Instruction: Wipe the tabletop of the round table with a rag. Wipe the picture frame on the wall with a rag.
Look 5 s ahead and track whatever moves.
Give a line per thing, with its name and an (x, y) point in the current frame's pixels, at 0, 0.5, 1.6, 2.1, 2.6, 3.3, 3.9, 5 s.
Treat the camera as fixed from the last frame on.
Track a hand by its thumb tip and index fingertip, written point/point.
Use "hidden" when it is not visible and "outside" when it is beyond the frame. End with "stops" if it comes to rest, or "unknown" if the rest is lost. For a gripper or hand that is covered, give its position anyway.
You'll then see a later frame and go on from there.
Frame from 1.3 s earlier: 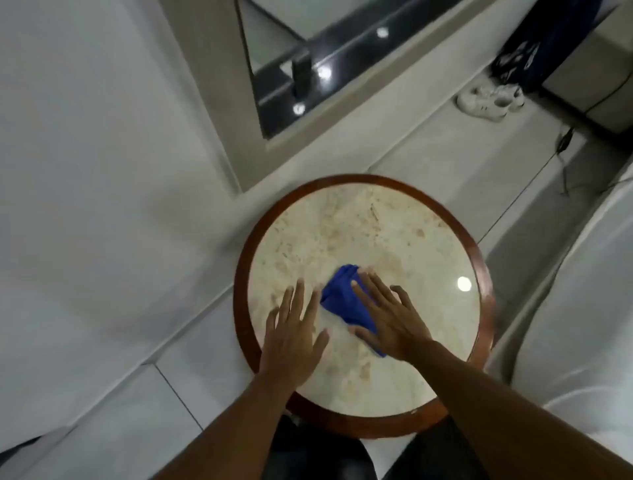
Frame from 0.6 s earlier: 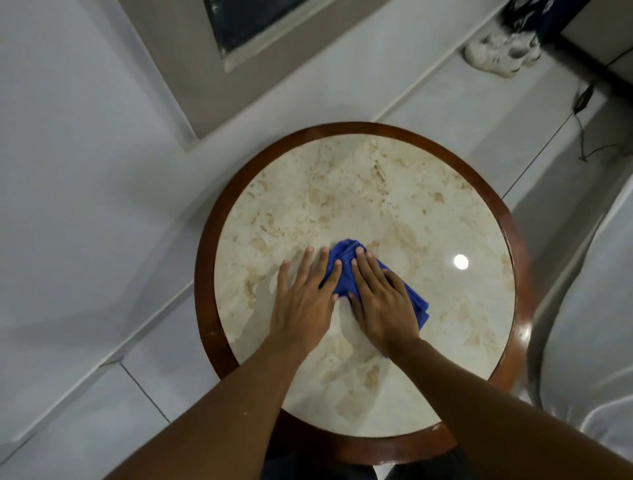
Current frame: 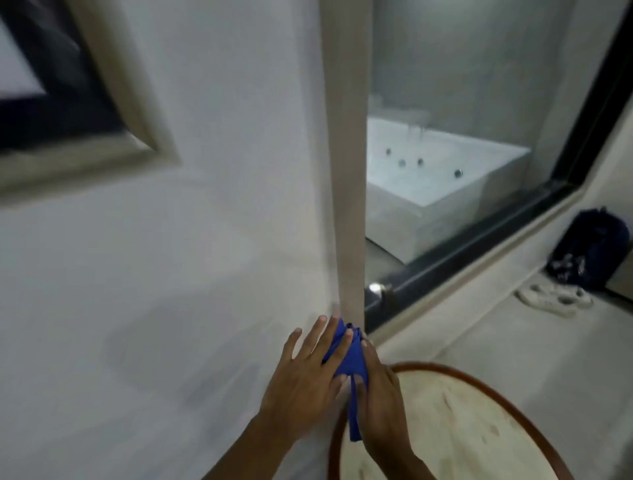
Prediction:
blue rag: (349, 361) outside outside outside outside outside outside outside
left hand: (338, 371)/(337, 331) outside outside outside outside outside outside outside
right hand: (353, 362)/(353, 335) outside outside unknown

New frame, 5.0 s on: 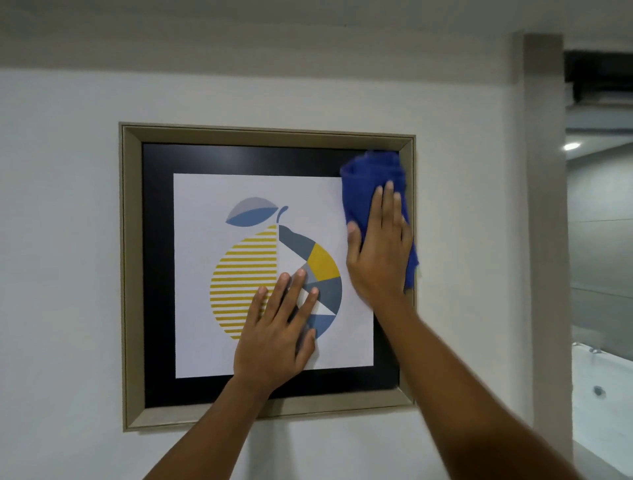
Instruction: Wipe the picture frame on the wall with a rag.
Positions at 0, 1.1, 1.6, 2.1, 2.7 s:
blue rag: (378, 208) (372, 349) (390, 347) (381, 217) outside
left hand: (310, 324)/(309, 284) (319, 323)/(312, 281) (315, 323)/(309, 282) (316, 326)/(312, 283) outside/(434, 433)
right hand: (356, 241)/(386, 212) (337, 361)/(374, 339) (368, 369)/(391, 338) (358, 242)/(387, 213) outside

